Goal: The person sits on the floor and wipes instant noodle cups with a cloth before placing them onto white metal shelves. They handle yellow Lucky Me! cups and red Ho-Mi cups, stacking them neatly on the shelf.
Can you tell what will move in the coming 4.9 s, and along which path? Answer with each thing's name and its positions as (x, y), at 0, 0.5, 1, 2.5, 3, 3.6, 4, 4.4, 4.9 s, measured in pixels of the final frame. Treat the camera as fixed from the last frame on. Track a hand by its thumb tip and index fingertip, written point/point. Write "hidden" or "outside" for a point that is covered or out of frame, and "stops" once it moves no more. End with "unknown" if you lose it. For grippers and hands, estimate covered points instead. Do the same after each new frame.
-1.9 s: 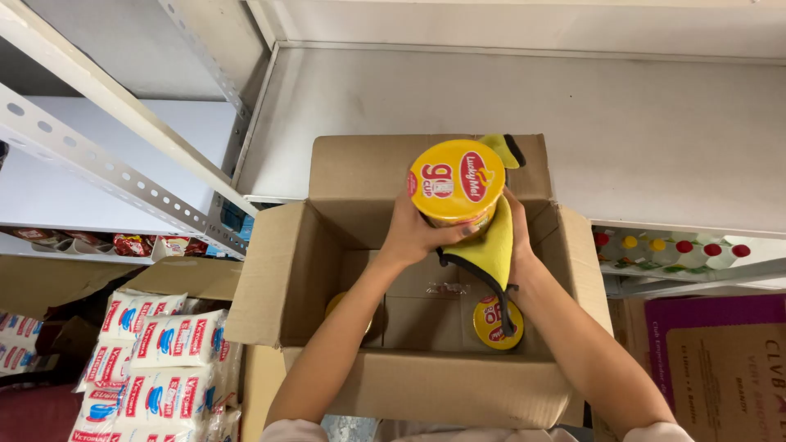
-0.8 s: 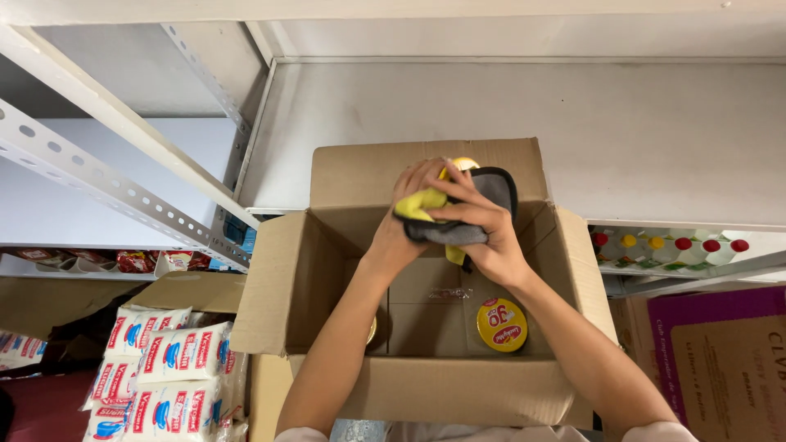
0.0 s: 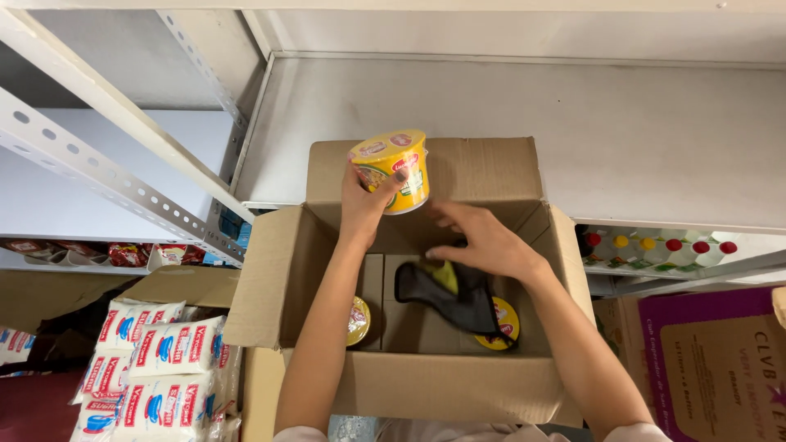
yellow Lucky Me! noodle cup: (393, 172) (411, 157) (264, 55) outside outside outside outside outside outside
left hand: (403, 172)/(380, 149) (393, 155)/(400, 132) (297, 128)/outside outside outside outside outside outside (303, 47)/outside
right hand: (431, 255)/(432, 203) (424, 205)/(456, 132) (343, 162)/(388, 15) outside outside outside outside outside (349, 81)/outside

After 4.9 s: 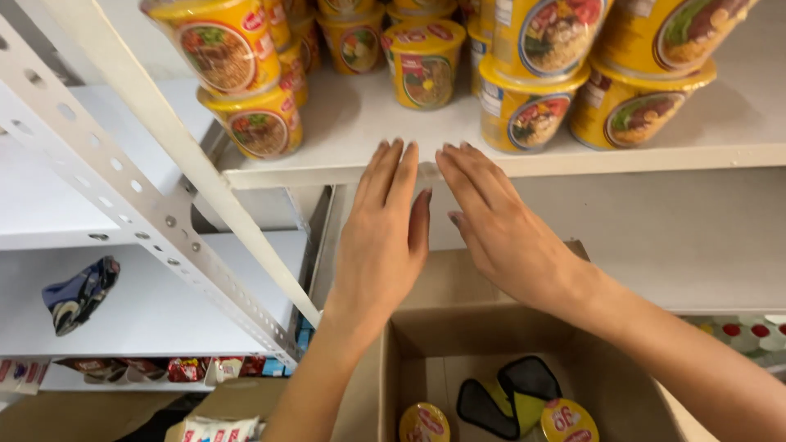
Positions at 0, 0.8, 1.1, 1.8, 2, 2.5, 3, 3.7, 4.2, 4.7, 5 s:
yellow Lucky Me! noodle cup: (424, 425) (424, 425) (424, 425) (442, 417) (456, 399) (489, 365) (490, 345) (489, 345) (488, 344) (534, 316) (530, 310)
yellow and gray cloth: (508, 397) (508, 397) (508, 397) (508, 397) (508, 397) (505, 372) (539, 336) (474, 330) (494, 301) (534, 317) (508, 335)
left hand: (423, 197)/(411, 146) (469, 362)/(462, 354) (425, 407)/(423, 383) (464, 412)/(454, 392) (475, 409)/(463, 388) (485, 371)/(467, 362) (467, 323)/(466, 341) (446, 302)/(463, 302) (469, 308)/(479, 315) (505, 315)/(482, 293) (527, 319)/(465, 266)
right hand: (457, 218)/(441, 156) (510, 367)/(497, 347) (512, 393)/(490, 371) (527, 405)/(489, 379) (526, 398)/(487, 371) (509, 369)/(504, 363) (553, 285)/(532, 283) (477, 337)/(489, 301) (519, 303)/(510, 279) (544, 285)/(516, 283) (533, 273)/(510, 271)

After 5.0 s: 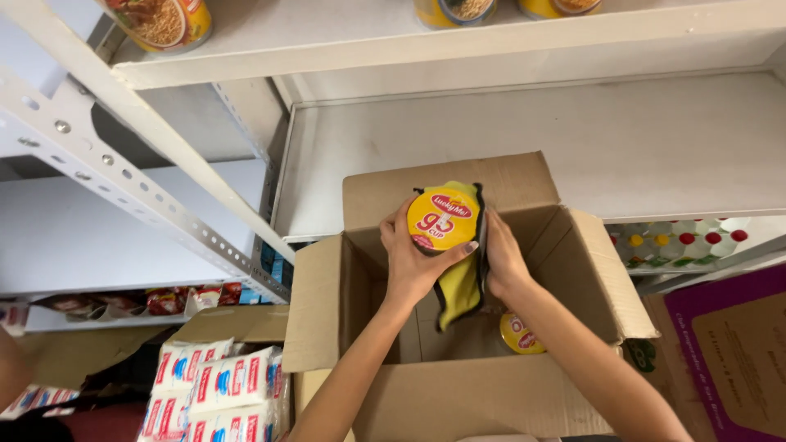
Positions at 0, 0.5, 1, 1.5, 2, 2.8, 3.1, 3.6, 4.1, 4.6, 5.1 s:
yellow Lucky Me! noodle cup: (443, 221) (448, 222) (441, 213) (446, 225) (426, 251) (410, 225) (419, 231) (414, 202) outside outside outside
yellow and gray cloth: (462, 270) (483, 254) (485, 290) (481, 189) (425, 223) (451, 308) (451, 308) (451, 308) hidden hidden hidden
left hand: (474, 250)/(414, 197) (441, 231)/(409, 191) (478, 245)/(406, 187) (460, 251)/(414, 196) (437, 263)/(422, 214) (386, 224)/(402, 212) (385, 223)/(412, 214) (395, 204)/(383, 187) (338, 15)/outside outside outside
right hand: (490, 207)/(469, 207) (491, 202)/(473, 196) (487, 235)/(461, 239) (488, 203)/(474, 190) (440, 247)/(425, 209) (460, 230)/(457, 192) (445, 245)/(444, 191) (451, 221)/(446, 166) (386, 14)/outside outside (377, 21)/outside

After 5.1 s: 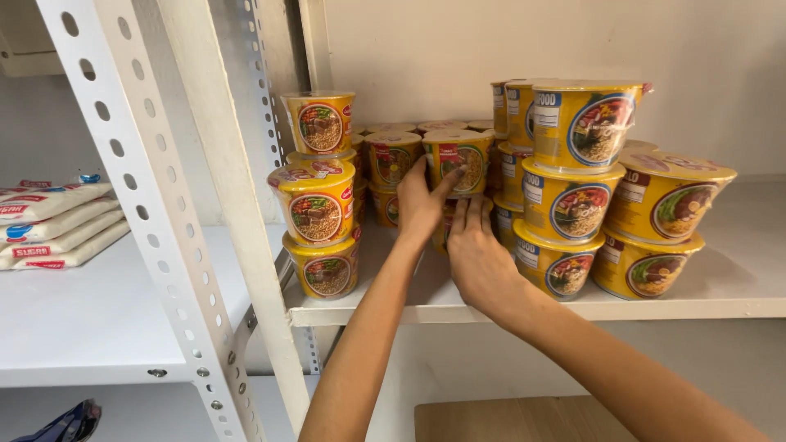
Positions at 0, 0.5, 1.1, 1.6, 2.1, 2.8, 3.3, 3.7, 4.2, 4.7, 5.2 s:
yellow Lucky Me! noodle cup: (392, 158) (392, 158) (391, 154) (391, 151) (388, 107) (435, 147) (475, 243) (471, 241) (470, 245) (478, 237) (478, 237)
left hand: (460, 168)/(442, 162) (464, 181)/(441, 169) (414, 153)/(375, 146) (401, 167)/(389, 142) (385, 122)/(382, 103) (414, 167)/(419, 134) (447, 253)/(459, 227) (469, 253)/(432, 209) (472, 263)/(442, 228) (493, 264)/(428, 214) outside
right hand: (470, 253)/(468, 207) (443, 261)/(468, 208) (434, 255)/(456, 201) (435, 251)/(453, 206) (436, 249)/(455, 205) (452, 248)/(482, 196) (475, 290)/(504, 228) (486, 283)/(504, 236) (491, 285)/(501, 241) (507, 321)/(520, 273) outside/(552, 429)

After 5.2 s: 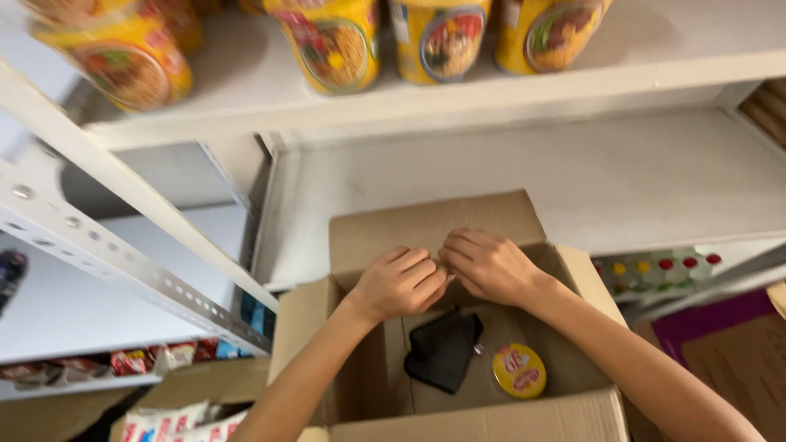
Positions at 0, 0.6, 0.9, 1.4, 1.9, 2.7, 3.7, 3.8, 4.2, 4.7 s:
yellow Lucky Me! noodle cup: (518, 371) (518, 371) (523, 372) (447, 301) (415, 293) (387, 284) (425, 280) (426, 276) (425, 260) (410, 259)
yellow and gray cloth: (443, 350) (443, 350) (443, 350) (443, 350) (450, 326) (457, 286) (461, 276) (460, 272) (456, 261) (439, 260)
left hand: (443, 270)/(434, 272) (486, 396)/(524, 350) (498, 407)/(534, 365) (438, 360)/(434, 293) (391, 355)/(375, 275) (331, 268)/(384, 253) (400, 270)/(422, 255) (400, 269)/(420, 254) (405, 254)/(403, 246) (429, 269)/(415, 252)
right hand: (453, 267)/(442, 249) (514, 330)/(526, 329) (510, 328)/(522, 326) (497, 320)/(484, 316) (432, 358)/(420, 343) (480, 296)/(458, 244) (462, 261)/(439, 221) (471, 250)/(439, 223) (462, 239)/(457, 219) (455, 258)/(448, 230)

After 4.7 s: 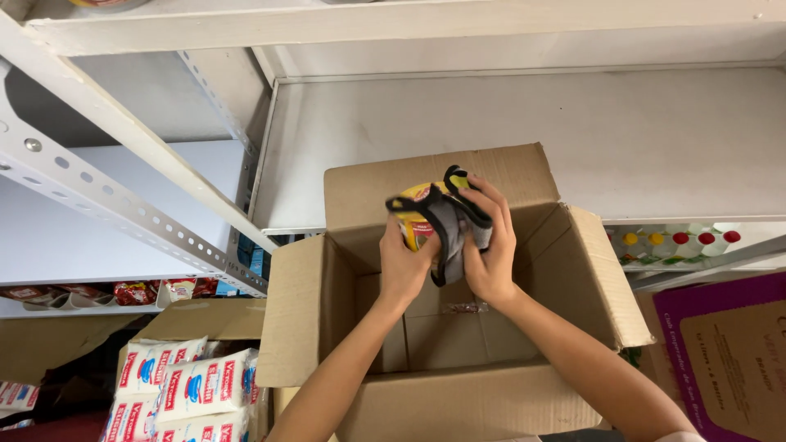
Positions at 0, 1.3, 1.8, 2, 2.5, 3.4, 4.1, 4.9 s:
yellow Lucky Me! noodle cup: (420, 219) (429, 245) (393, 193) (390, 202) (374, 189) outside outside outside
yellow and gray cloth: (452, 223) (436, 222) (472, 273) (452, 272) (406, 328) (406, 328) hidden hidden
left hand: (437, 231)/(425, 212) (451, 264)/(440, 215) (422, 217)/(373, 170) (395, 211)/(376, 181) (340, 186)/(360, 160) outside outside outside
right hand: (468, 223)/(464, 191) (452, 249)/(431, 203) (462, 261)/(448, 242) (437, 264)/(435, 218) (405, 238)/(428, 139) outside outside outside

